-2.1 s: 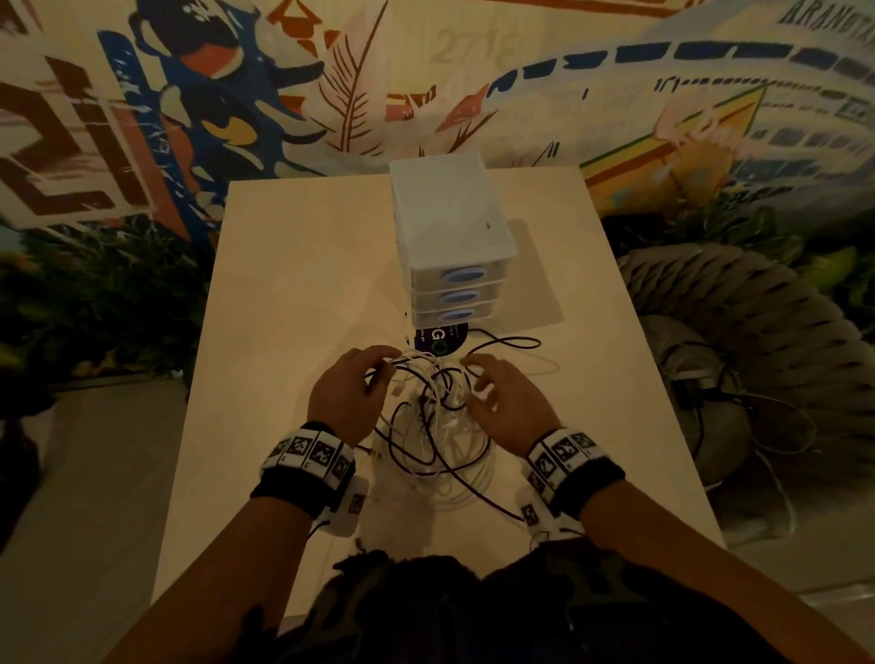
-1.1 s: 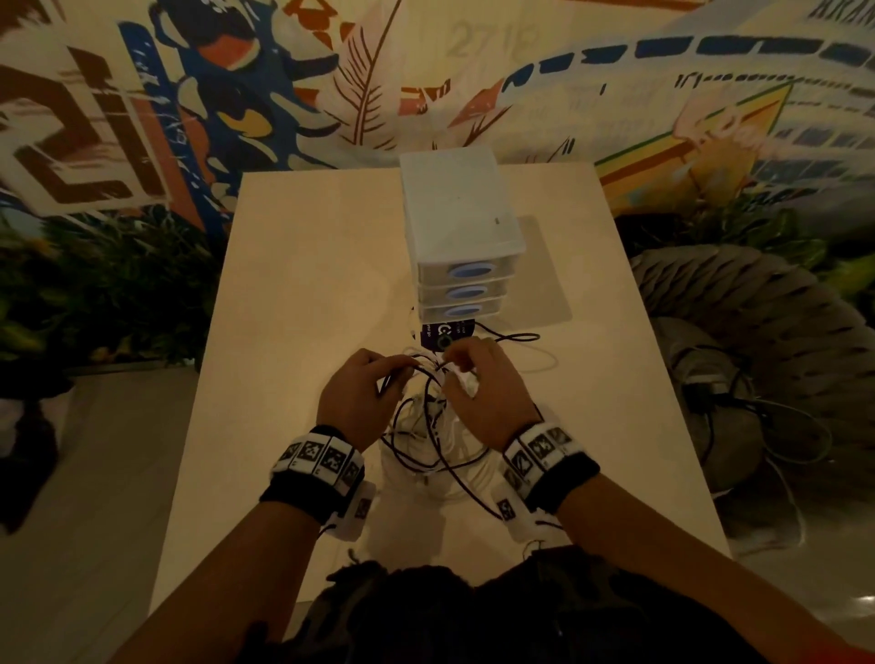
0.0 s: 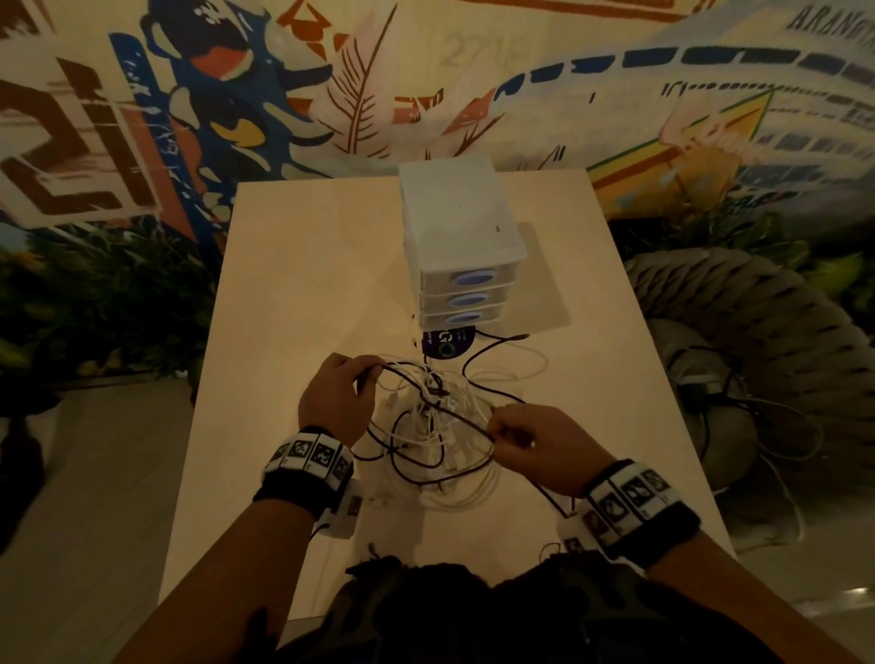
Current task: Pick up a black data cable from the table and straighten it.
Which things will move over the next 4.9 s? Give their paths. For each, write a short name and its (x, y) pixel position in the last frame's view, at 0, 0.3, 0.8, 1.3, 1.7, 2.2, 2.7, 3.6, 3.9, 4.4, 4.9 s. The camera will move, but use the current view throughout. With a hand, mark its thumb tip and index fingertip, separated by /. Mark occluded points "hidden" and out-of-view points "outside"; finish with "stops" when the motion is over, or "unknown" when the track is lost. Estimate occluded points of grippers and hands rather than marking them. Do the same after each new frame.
black cable with gold USB plug: (458, 415) (486, 405) (480, 394) (494, 389) (480, 385) (508, 312) (499, 342) (463, 396) (472, 407) (487, 423) (482, 420)
left hand: (375, 366)/(382, 359) (361, 363)/(368, 360) (380, 386)/(382, 363) (421, 365)/(418, 379) (436, 348)/(436, 346) (403, 383)/(398, 379) (375, 342)/(388, 331) (328, 381)/(334, 438) (333, 404)/(328, 451) (418, 475)/(395, 484) (442, 482)/(414, 506)
right hand: (494, 448)/(502, 448) (555, 443)/(551, 445) (536, 396)/(535, 400) (574, 377)/(570, 377) (476, 354)/(480, 372) (609, 279)/(599, 307) (580, 413)/(583, 435) (486, 329)/(490, 333) (523, 371)/(530, 371) (483, 319)/(470, 319) (449, 384)/(443, 374)

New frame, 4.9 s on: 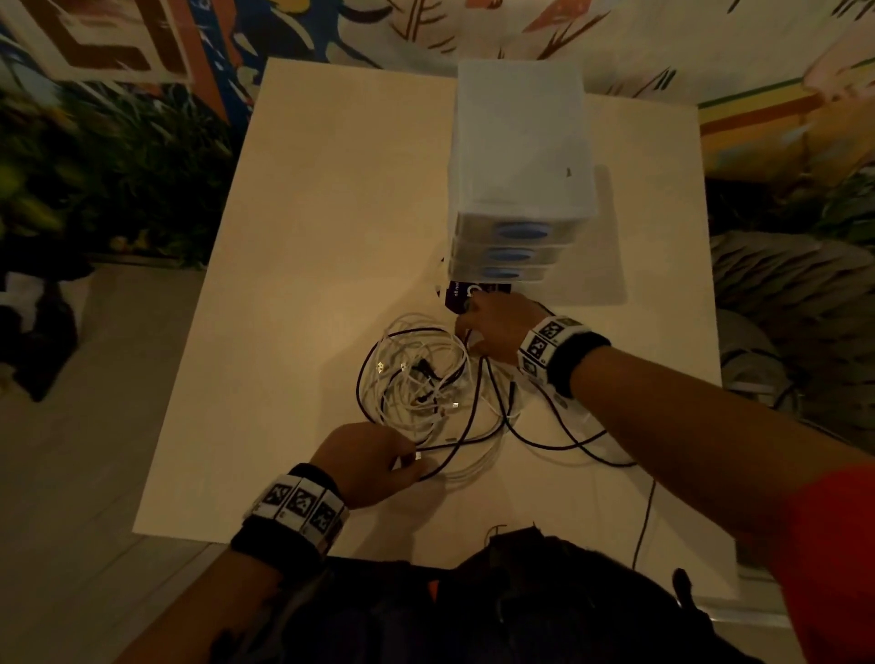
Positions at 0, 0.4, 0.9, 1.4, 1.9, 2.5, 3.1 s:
black cable with gold USB plug: (495, 397) (496, 379) (490, 361) (505, 382) (499, 391) (545, 294) (523, 344)
tangle of white cables: (429, 387) (437, 383) (449, 389) (445, 390) (441, 407) stops
left hand: (434, 459)/(402, 470) (439, 417)/(412, 404) (453, 365)/(447, 326) (435, 365)/(416, 358) (455, 314)/(494, 327) (300, 178)/(336, 206) (197, 91)/(245, 144)
right hand: (466, 347)/(463, 333) (467, 331)/(475, 319) (467, 283)/(468, 285) (554, 282)/(556, 288) (524, 330)/(525, 322) (778, 385)/(763, 386) (714, 519)/(696, 539)

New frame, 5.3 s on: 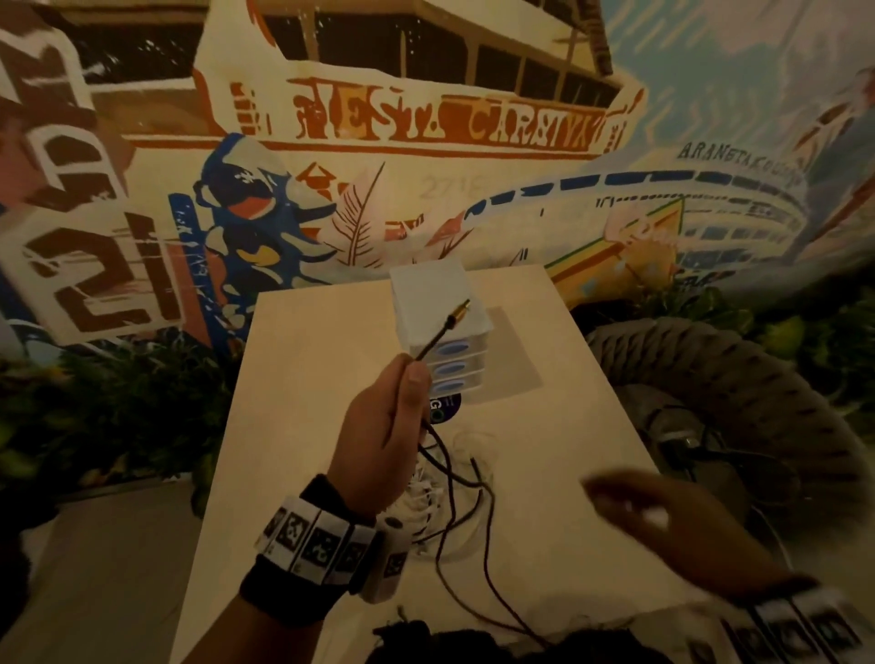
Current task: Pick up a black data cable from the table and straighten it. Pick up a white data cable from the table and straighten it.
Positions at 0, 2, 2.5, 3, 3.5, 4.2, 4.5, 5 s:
black cable with gold USB plug: (451, 486) (451, 539) (434, 518) (474, 492) (337, 551) (362, 533) (366, 542) (365, 530)
left hand: (420, 366)/(429, 406) (400, 375)/(429, 384) (261, 359)/(285, 364) (292, 381)/(333, 391) (283, 427)/(311, 445) (380, 426)/(388, 427) (402, 444)/(397, 458) (392, 438)/(394, 439)
right hand: (601, 512)/(577, 482) (487, 535)/(468, 479) (533, 578)/(579, 611) (606, 647)/(590, 614) (420, 474)/(426, 481) (413, 451)/(417, 453) (424, 442)/(424, 442) (454, 412)/(445, 414)

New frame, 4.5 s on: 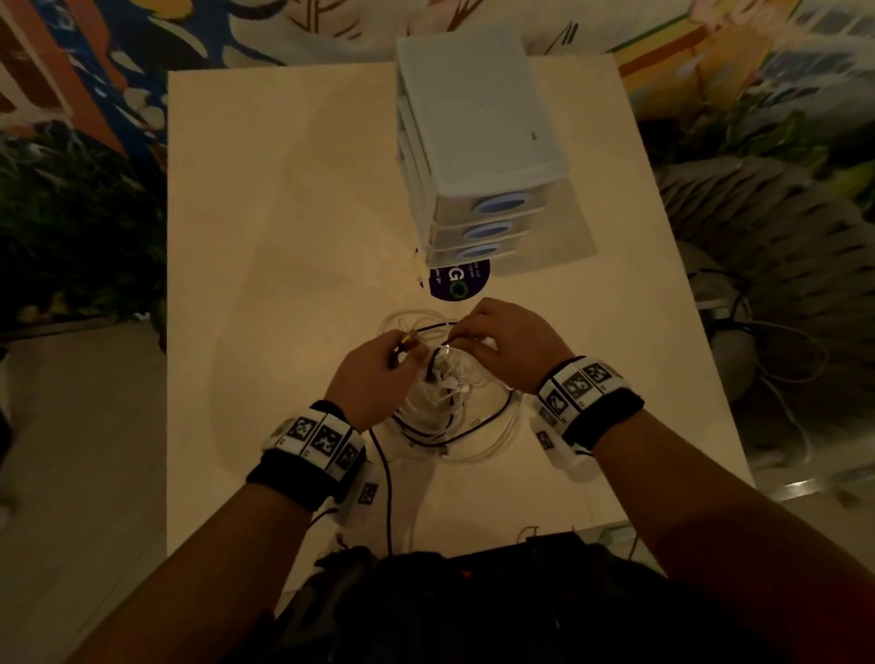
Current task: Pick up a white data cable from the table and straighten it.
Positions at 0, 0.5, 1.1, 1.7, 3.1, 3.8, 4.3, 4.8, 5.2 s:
black cable with gold USB plug: (386, 465) (387, 460) (405, 457) (413, 468) (412, 496) (419, 497) (417, 501) (411, 459) (403, 457)
plain black data cable: (454, 438) (461, 431) (470, 427) (481, 423) (471, 427) (480, 426) (481, 426) (478, 431) (476, 432)
tangle of white cables: (448, 386) (448, 386) (448, 386) (469, 375) (469, 379) (473, 383) (476, 392) (471, 383) (471, 383)
left hand: (424, 344)/(417, 359) (414, 339)/(415, 338) (428, 320)/(433, 321) (457, 318)/(443, 296) (477, 340)/(459, 301) (468, 318)/(453, 324) (472, 329)/(458, 338) (446, 326)/(447, 327) (376, 303)/(390, 313)
right hand: (454, 340)/(452, 336) (498, 301)/(485, 304) (524, 289)/(516, 291) (528, 281)/(523, 286) (519, 309)/(518, 315) (505, 320)/(520, 320) (466, 328)/(474, 354) (496, 342)/(481, 290) (511, 268)/(496, 288)

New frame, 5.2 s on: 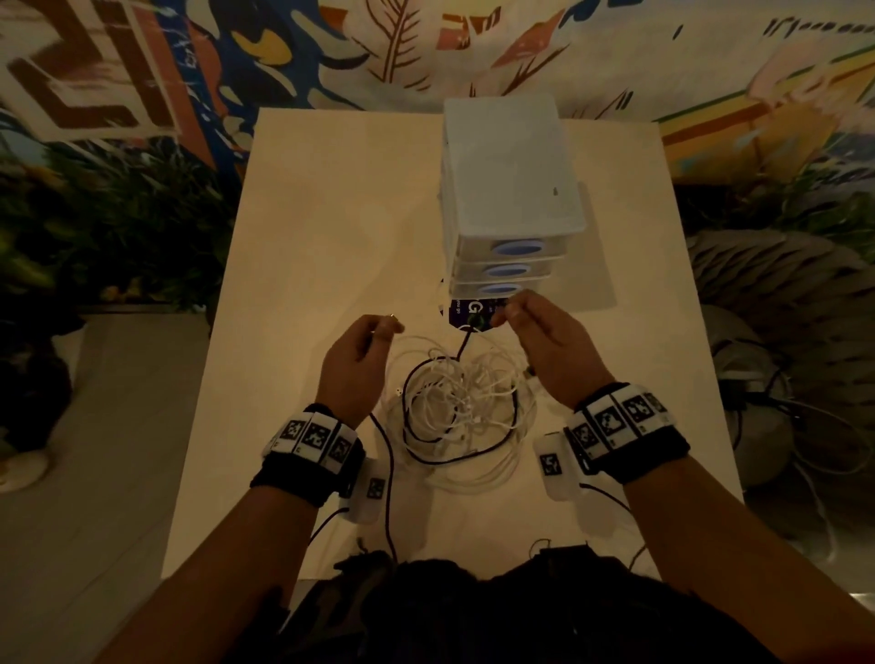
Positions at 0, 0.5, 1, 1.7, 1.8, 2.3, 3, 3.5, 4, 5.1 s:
black cable with gold USB plug: (391, 465) (392, 495) (391, 477) (391, 456) (389, 453) (382, 450) (363, 454) (380, 460) (361, 474) (350, 489)
plain black data cable: (465, 456) (471, 452) (471, 454) (461, 451) (459, 449) (454, 448) (418, 410) (426, 417) (433, 453) (443, 459)
tangle of white cables: (459, 407) (459, 407) (459, 407) (460, 404) (459, 401) (456, 401) (444, 397) (451, 405) (459, 413) (467, 419)
left hand: (390, 321)/(401, 332) (455, 367)/(455, 357) (425, 353)/(427, 356) (418, 341)/(418, 363) (430, 344)/(411, 377) (414, 326)/(427, 326) (362, 324)/(379, 320) (370, 337)/(388, 339) (407, 352)/(399, 347) (396, 376)/(383, 397)
right hand: (513, 306)/(499, 322) (522, 336)/(541, 365) (545, 378)/(533, 392) (479, 362)/(477, 369) (472, 355)/(470, 355) (465, 347)/(471, 338) (456, 329)/(451, 314) (450, 348)/(450, 344) (452, 347)/(461, 347) (475, 310)/(460, 308)

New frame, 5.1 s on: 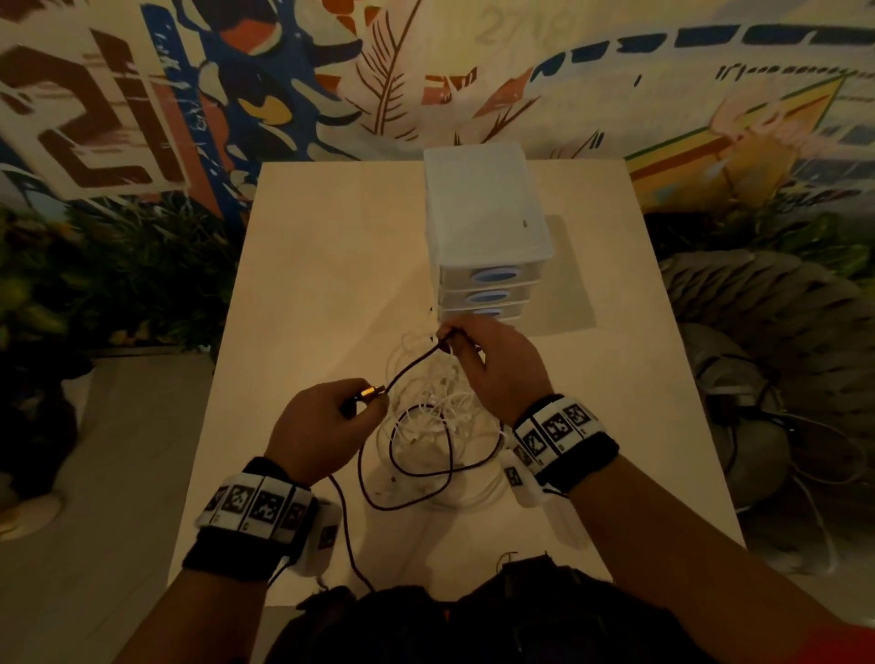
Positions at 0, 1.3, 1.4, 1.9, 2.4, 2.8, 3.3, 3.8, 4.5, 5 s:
black cable with gold USB plug: (343, 504) (365, 484) (364, 481) (359, 478) (357, 467) (378, 465) (372, 466) (357, 472) (354, 485) (425, 557)
plain black data cable: (431, 472) (404, 429) (399, 418) (403, 384) (417, 335) (414, 357) (382, 345) (381, 358) (420, 346) (525, 444)
tangle of white cables: (437, 419) (395, 450) stops
left hand: (385, 396)/(374, 415) (382, 342)/(390, 353) (384, 333)/(392, 350) (368, 326)/(381, 319) (374, 338)/(365, 320) (398, 336)/(402, 349) (357, 323)/(369, 331) (353, 334)/(366, 338) (342, 348)/(339, 370) (459, 418)/(467, 449)
right hand: (455, 331)/(441, 330) (412, 359)/(411, 358) (399, 354)/(402, 352) (419, 393)/(425, 403) (440, 341)/(435, 352) (403, 373)/(402, 377) (433, 417)/(436, 408) (456, 384)/(459, 403) (678, 505)/(656, 547) outside/(630, 634)

